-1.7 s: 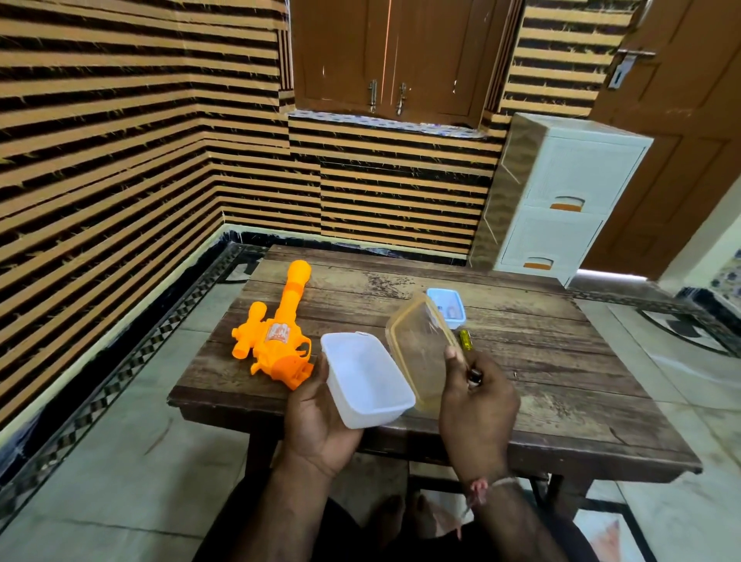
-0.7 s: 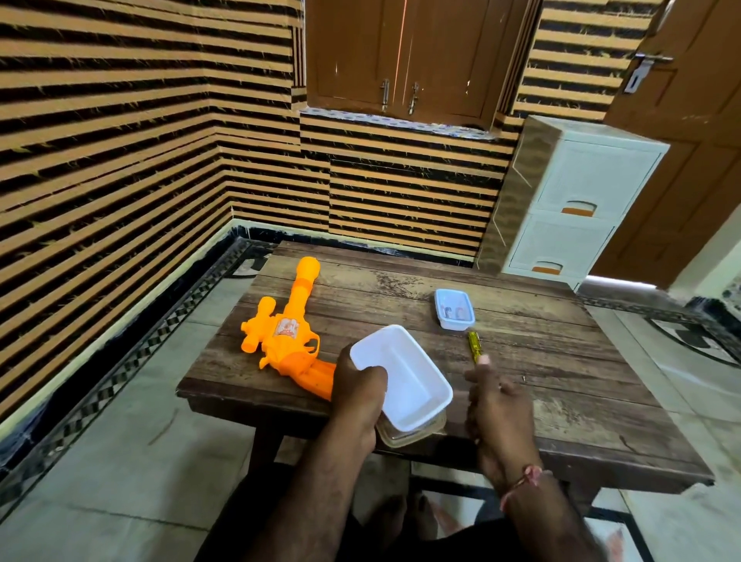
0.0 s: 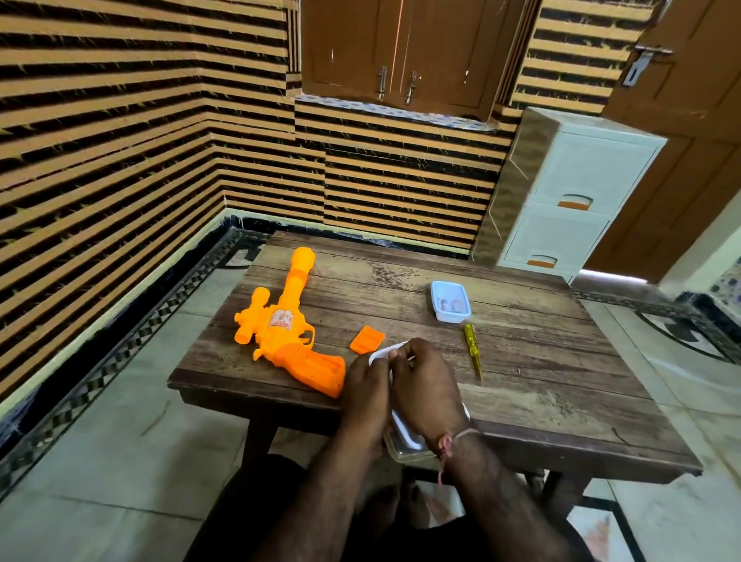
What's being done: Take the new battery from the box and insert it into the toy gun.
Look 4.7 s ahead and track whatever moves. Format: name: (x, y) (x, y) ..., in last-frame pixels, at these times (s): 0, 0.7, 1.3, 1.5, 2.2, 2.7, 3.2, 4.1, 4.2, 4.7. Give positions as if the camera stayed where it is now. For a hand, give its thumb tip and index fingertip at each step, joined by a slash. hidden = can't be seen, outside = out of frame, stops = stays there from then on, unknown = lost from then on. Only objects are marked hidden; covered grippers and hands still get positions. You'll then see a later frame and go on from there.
large white plastic box: (401, 426) (403, 384) (418, 390) (428, 379) (427, 386) (414, 386) (426, 415) (443, 415) (439, 409) (430, 385)
translucent yellowish lid: (405, 453) (403, 443) (378, 331) (402, 323) (421, 375) (414, 381) (426, 410) (443, 411) (438, 406) (430, 381)
bunch of batteries: hidden (396, 402) (407, 401) (416, 395) (418, 376) (411, 406) (425, 438) (439, 430) (442, 428) (437, 400)
left hand: (386, 361)/(405, 351) (372, 357)/(386, 362) (393, 342)/(369, 314) (413, 331)/(413, 354) (439, 379)/(405, 335) (401, 321)/(393, 340) (434, 339)/(413, 360) (424, 362)/(423, 406) (416, 360)/(420, 403) (402, 339)/(412, 375)
right hand: (399, 348)/(395, 357) (429, 362)/(439, 372) (440, 373)/(445, 383) (458, 362)/(439, 363) (477, 356)/(436, 355) (437, 371)/(424, 361) (460, 362)/(428, 386) (484, 352)/(446, 384) (482, 351)/(433, 378) (473, 358)/(436, 386)

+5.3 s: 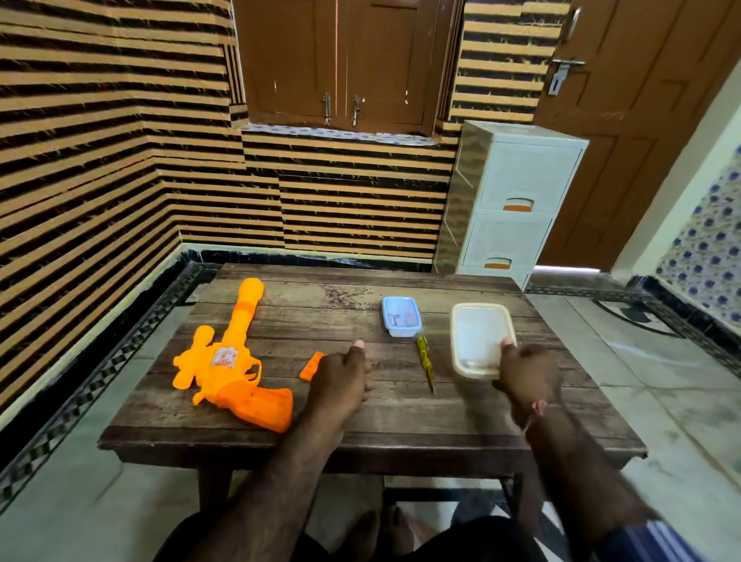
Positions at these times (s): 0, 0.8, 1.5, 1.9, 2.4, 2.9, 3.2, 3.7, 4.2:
large white plastic box: (480, 343) (495, 333) stops
translucent yellowish lid: (482, 338) (496, 326) stops
bunch of batteries: (438, 375) (495, 329) stops
small white plastic box: (401, 321) (397, 316) (354, 362) (352, 370) (357, 388) (372, 423) (373, 423) (372, 433) (362, 365)
translucent blue lid: (402, 313) (398, 308) (356, 355) (354, 360) (361, 374) (377, 416) (375, 414) (376, 419) (363, 357)
left hand: (358, 338)/(374, 370) (357, 323)/(370, 334) (337, 339)/(377, 343) (333, 359)/(368, 369) (354, 348)/(387, 360) (371, 361)/(397, 353) (370, 360)/(394, 357) (368, 367)/(391, 362) (360, 358)/(390, 361)
right hand: (499, 339)/(498, 356) (386, 315)/(416, 297) (338, 382)/(367, 350) (342, 380)/(365, 373) (339, 367)/(350, 337) (340, 365)/(346, 355) (348, 362)/(350, 353) (348, 365)/(358, 360) (341, 356)/(367, 329)

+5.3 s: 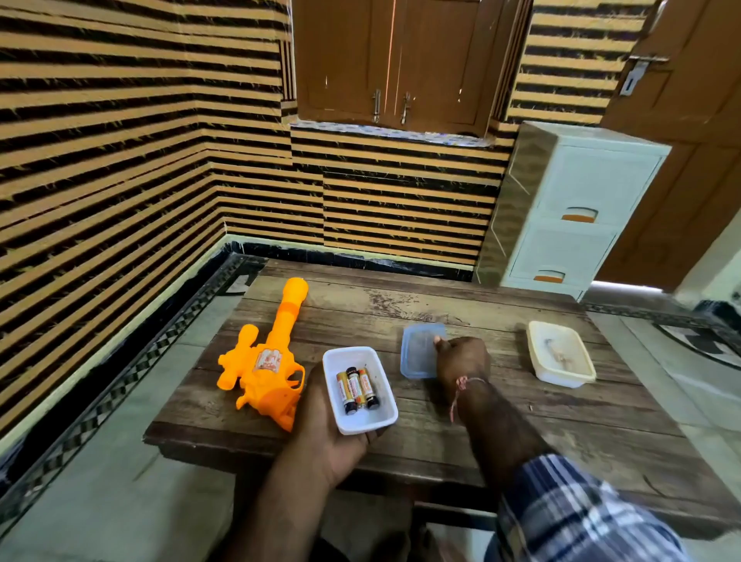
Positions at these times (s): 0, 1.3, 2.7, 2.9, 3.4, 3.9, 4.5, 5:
small white plastic box: (359, 390) (400, 414) (405, 404) (411, 396) (420, 406) (461, 348) (449, 334) (452, 337)
AA battery: (368, 387) (404, 414) hidden hidden hidden hidden hidden hidden
left hand: (342, 356)/(369, 359) (393, 388)/(418, 418) (392, 396)/(433, 417) (391, 385)/(440, 403) (394, 364)/(429, 377) (378, 355)/(412, 369) (359, 339)/(389, 351) (362, 339)/(392, 354)
right hand: (436, 335)/(442, 349) (411, 411)/(409, 415) (376, 407)/(392, 412) (388, 395)/(395, 390) (459, 360)/(464, 376) (481, 351)/(485, 368) (468, 336)/(478, 335) (474, 316)/(484, 328)

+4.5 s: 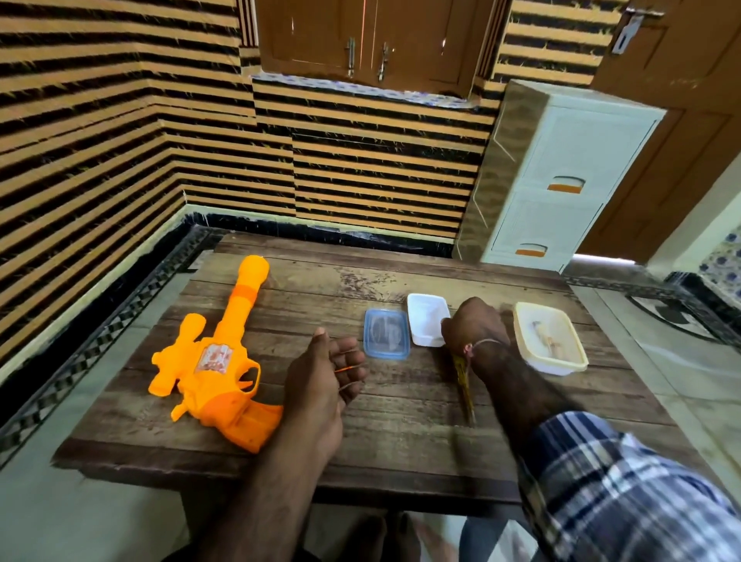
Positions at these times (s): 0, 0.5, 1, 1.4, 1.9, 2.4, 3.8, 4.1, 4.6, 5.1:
orange toy gun: (215, 360) (215, 360) (215, 360) (215, 360) (215, 360) (204, 342) (252, 380) (262, 380) (266, 378) (275, 389)
AA battery: hidden hidden (454, 409) hidden hidden hidden (330, 448) (325, 456) (309, 483) (292, 511)
left hand: (323, 331)/(358, 344) (326, 331)/(361, 348) (363, 386)/(377, 364) (201, 376)/(211, 372) (135, 406)/(156, 405) (160, 370)/(210, 370) (236, 397)/(278, 392) (249, 402)/(298, 400) (246, 394)/(298, 386) (263, 403)/(309, 400)
right hand: (448, 321)/(459, 319) (456, 299)/(467, 312) (466, 376)/(471, 377) (405, 382)/(418, 416) (248, 481)/(290, 389) (234, 457)/(275, 431) (322, 464)/(323, 446) (296, 465)/(298, 488) (272, 497)/(278, 463) (274, 542)/(276, 497)

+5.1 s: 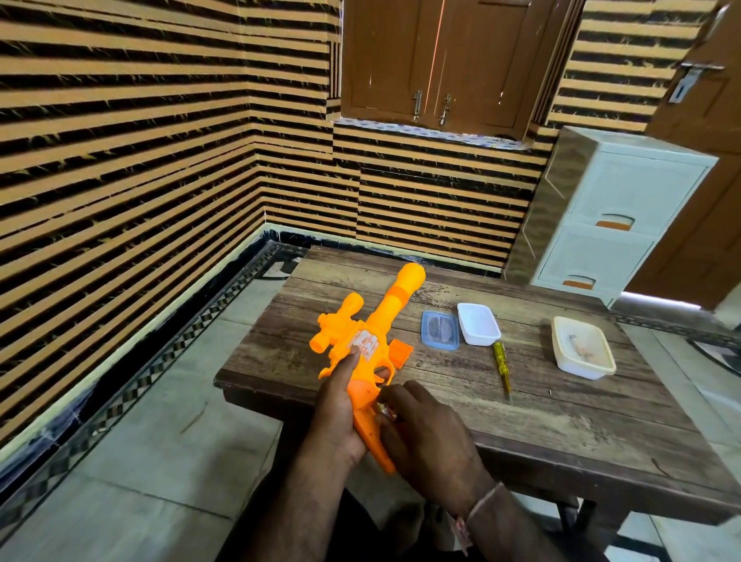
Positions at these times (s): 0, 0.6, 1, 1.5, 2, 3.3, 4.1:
orange toy gun: (365, 349) (371, 349) (365, 345) (350, 341) (350, 342) (352, 342) (359, 343)
AA battery: (386, 409) (380, 409) (376, 408) (372, 408) (372, 409) (370, 404) (382, 410)
AA battery: hidden hidden hidden (434, 401) (431, 404) (362, 413) (377, 413)
AA battery: hidden hidden hidden (448, 422) hidden hidden (427, 407)
left hand: (364, 348)/(391, 354) (372, 347)/(397, 354) (364, 344)/(386, 357) (346, 342)/(374, 355) (345, 345)/(372, 355) (346, 343)/(382, 361) (350, 341)/(383, 354)
right hand: (376, 422)/(375, 402) (378, 423)/(382, 415) (376, 426)/(382, 423) (435, 379)/(419, 372) (424, 382)/(421, 378) (370, 432)/(368, 426) (407, 362)/(408, 370)

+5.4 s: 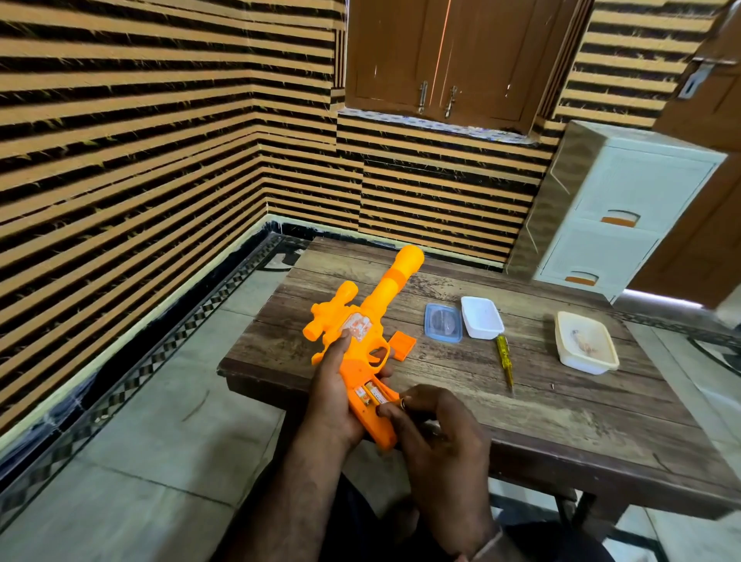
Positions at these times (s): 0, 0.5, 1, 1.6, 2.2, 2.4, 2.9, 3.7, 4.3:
orange toy gun: (358, 333) (357, 330) (354, 330) (367, 333) (336, 316) (327, 315) (324, 321) (330, 329) (330, 331)
orange battery cover: (401, 345) (401, 345) (401, 345) (401, 345) (401, 345) (399, 343) (412, 344) (408, 356) (404, 361)
AA battery: (377, 393) (378, 394) (376, 393) (383, 400) (366, 377) (360, 372) (357, 377) (361, 387) (362, 389)
AA battery: (370, 395) (372, 398) (371, 398) (376, 404) (362, 381) (356, 377) (353, 381) (357, 391) (357, 393)
AA battery: (402, 404) (386, 413) (371, 407) (371, 410) (357, 385) (353, 381) (350, 384) (353, 395) (354, 397)
left hand: (351, 332)/(388, 348) (352, 328)/(385, 348) (348, 329)/(385, 352) (359, 331)/(397, 359) (333, 313)/(361, 326) (326, 315)/(349, 320) (323, 321)/(346, 327) (325, 330)/(351, 341) (328, 332)/(358, 347)
right hand: (385, 406)/(407, 400) (381, 414)/(395, 417) (379, 415)/(384, 417) (378, 425)/(400, 398) (395, 364)/(391, 365) (406, 351)/(406, 330) (403, 349)/(402, 331) (388, 375)/(407, 340) (392, 367)/(400, 361)

